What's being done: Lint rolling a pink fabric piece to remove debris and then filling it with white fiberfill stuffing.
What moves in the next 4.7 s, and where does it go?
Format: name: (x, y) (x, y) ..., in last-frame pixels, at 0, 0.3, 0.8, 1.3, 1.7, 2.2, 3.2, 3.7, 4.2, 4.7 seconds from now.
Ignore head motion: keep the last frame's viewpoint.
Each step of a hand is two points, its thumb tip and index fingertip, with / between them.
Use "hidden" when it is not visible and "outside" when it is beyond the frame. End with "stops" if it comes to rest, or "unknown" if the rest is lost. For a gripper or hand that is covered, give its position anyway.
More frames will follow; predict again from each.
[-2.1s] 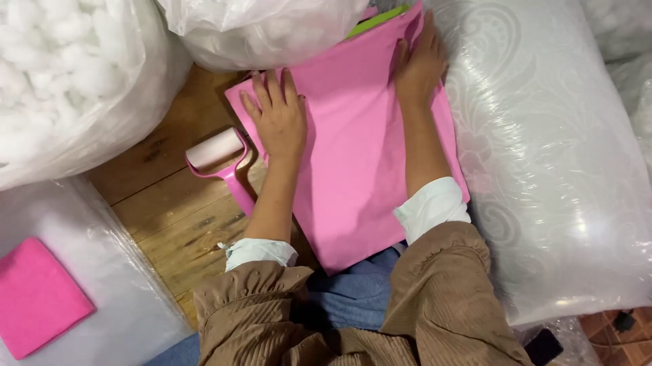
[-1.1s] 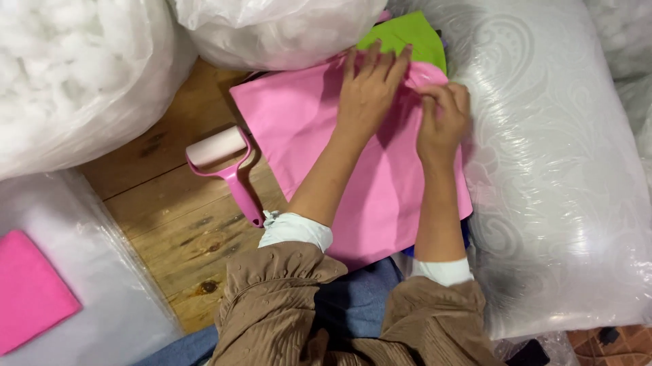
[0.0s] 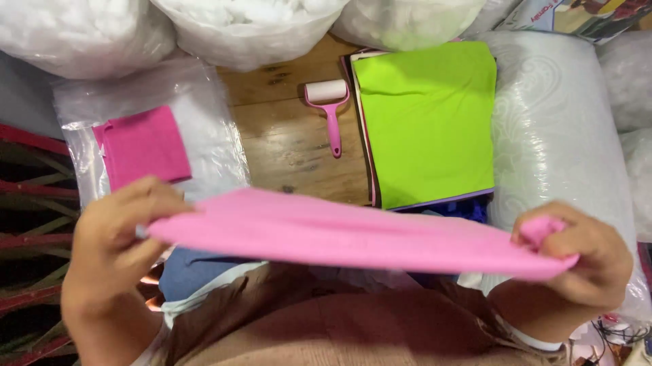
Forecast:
light pink fabric cover: (357, 234) (311, 250) (293, 154) (293, 154) (291, 155) (297, 142) (301, 130) (303, 157) (293, 147) (287, 139)
left hand: (182, 222)/(195, 211) (131, 223)/(161, 230) (210, 100)/(213, 102) (291, 153)/(286, 150) (319, 154)/(304, 127) (308, 139)/(308, 111) (87, 95)/(87, 101) (171, 91)/(177, 84) (200, 89)/(202, 94) (292, 142)/(278, 118)
right hand: (546, 263)/(543, 268) (476, 215)/(466, 198) (357, 119)/(358, 113) (328, 130)/(330, 135) (324, 121)/(337, 122) (311, 156)/(307, 104) (503, 89)/(501, 105) (400, 65)/(401, 71) (367, 74)/(364, 81) (296, 155)/(309, 131)

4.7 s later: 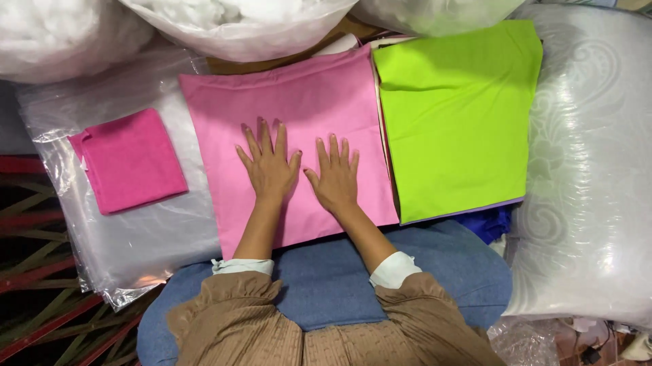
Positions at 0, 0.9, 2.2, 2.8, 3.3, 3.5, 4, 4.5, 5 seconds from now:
pink lint roller: (341, 45) (341, 45) (408, 69) (319, 104) (298, 167) (316, 176) (318, 160) (308, 168) (338, 182)
left hand: (299, 152)/(282, 125) (340, 129)/(330, 106) (321, 107)/(326, 86) (280, 129)/(258, 99) (279, 211)/(256, 173) (275, 220)/(259, 174) (270, 218)/(262, 158) (274, 212)/(255, 160) (277, 223)/(253, 170)
right hand: (304, 168)/(318, 139) (371, 61)/(369, 46) (430, 113)/(438, 112) (338, 129)/(347, 118) (328, 178)/(327, 156) (344, 178)/(342, 161) (351, 170)/(351, 156) (335, 176)/(331, 161) (368, 187)/(371, 171)

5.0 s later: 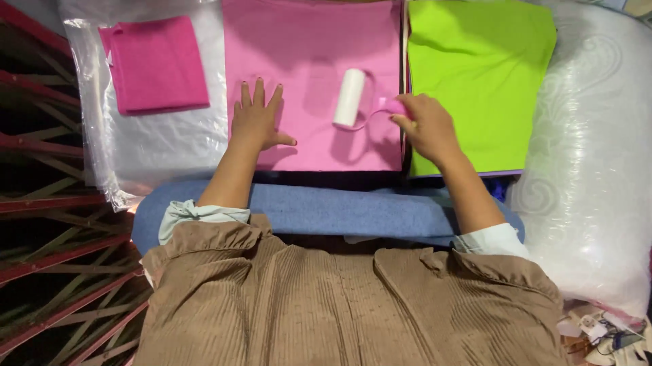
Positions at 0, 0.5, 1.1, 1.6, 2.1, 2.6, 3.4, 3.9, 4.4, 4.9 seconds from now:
pink lint roller: (365, 102) (401, 125) (376, 126) (375, 91) (374, 62) (377, 30) (386, 9) (389, 86) (395, 137) (399, 150)
left hand: (294, 145)/(280, 87) (300, 151)/(283, 99) (308, 121)/(289, 88) (294, 98)/(281, 71) (286, 65)/(269, 37) (279, 40)/(263, 14) (282, 24)/outside (287, 103)/(270, 76) (284, 130)/(267, 105) (293, 137)/(277, 113)
right hand: (391, 115)/(395, 101) (427, 135)/(431, 122) (406, 137)/(406, 119) (401, 97)/(404, 85) (399, 65)/(401, 54) (402, 34)/(406, 22) (404, 12)/outside (410, 91)/(412, 79) (417, 143)/(421, 131) (423, 154)/(424, 141)

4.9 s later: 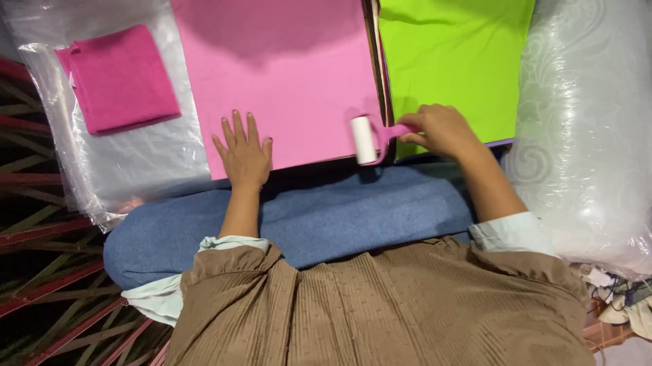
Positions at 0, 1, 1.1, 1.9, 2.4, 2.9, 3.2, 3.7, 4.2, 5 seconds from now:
pink lint roller: (378, 137) (341, 108) (377, 99) (308, 68) (304, 34) outside outside (370, 91) (373, 122) (353, 122)
left hand: (270, 138)/(250, 116) (261, 118)/(240, 95) (245, 114)/(215, 95) (270, 73)/(253, 48) (268, 40)/(248, 14) (264, 16)/outside (229, 37)/(206, 10) (270, 119)/(243, 98) (275, 130)/(248, 109) outside
right hand: (402, 139)/(402, 125) (364, 109)/(363, 96) (397, 99)/(400, 88) (330, 71)/(330, 57) (327, 38)/(326, 23) outside outside (392, 99)/(396, 84) (399, 126)/(400, 111) (364, 145)/(371, 136)

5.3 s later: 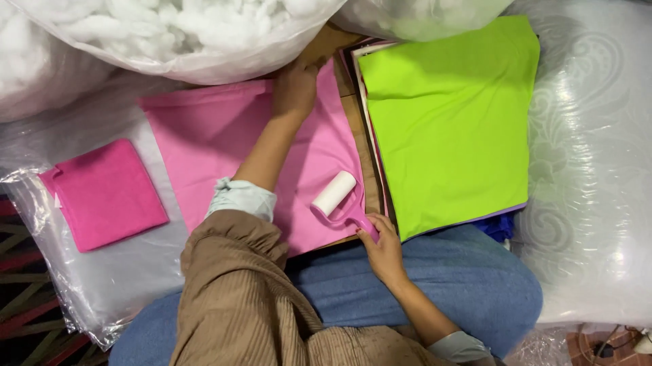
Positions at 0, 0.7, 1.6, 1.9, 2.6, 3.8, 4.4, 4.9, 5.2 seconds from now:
light pink fabric cover: (263, 163) (253, 288) (259, 167) stops
pink lint roller: (344, 205) (467, 280) (283, 165) (346, 159) (329, 237) (355, 181) (361, 139) (378, 139) (339, 180)
left hand: (304, 79)/(320, 59) outside (220, 187)/(196, 165) (214, 205)/(184, 188) (263, 226)/(238, 207) (230, 209)/(202, 192) (211, 182)/(181, 167) (211, 184)/(182, 170) (231, 206)/(205, 188)
right hand: (359, 228)/(361, 219) (529, 323)/(556, 287) (312, 168)/(307, 150) (367, 165)/(366, 147) (354, 240)/(349, 219) (372, 186)/(375, 169) (384, 146)/(385, 129) (398, 149)/(396, 131) (362, 185)/(359, 170)

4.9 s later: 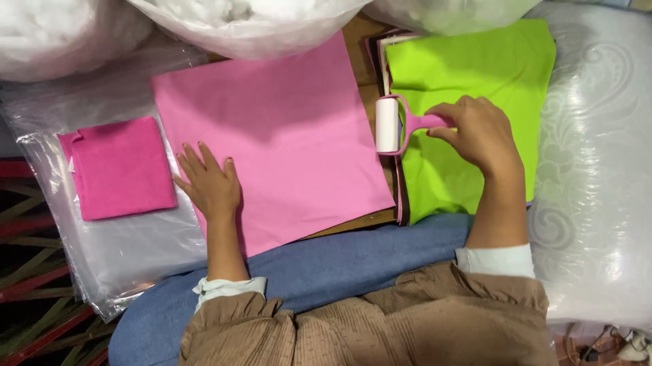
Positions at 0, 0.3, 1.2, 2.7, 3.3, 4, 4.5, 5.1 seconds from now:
light pink fabric cover: (275, 142) (275, 142) (276, 147) (293, 157) stops
pink lint roller: (403, 124) (360, 164) (362, 204) hidden (391, 157) (325, 237) (379, 152) (311, 209)
left hand: (231, 161)/(203, 144) (249, 184)/(224, 164) (290, 85)/(300, 86) (198, 125)/(164, 108) (256, 187)/(229, 163) (279, 203)/(265, 177) (290, 181)/(288, 156) (264, 198)/(243, 178)
right hand: (423, 135)/(422, 118) (382, 170)/(380, 155) (389, 212)/(382, 202) unknown

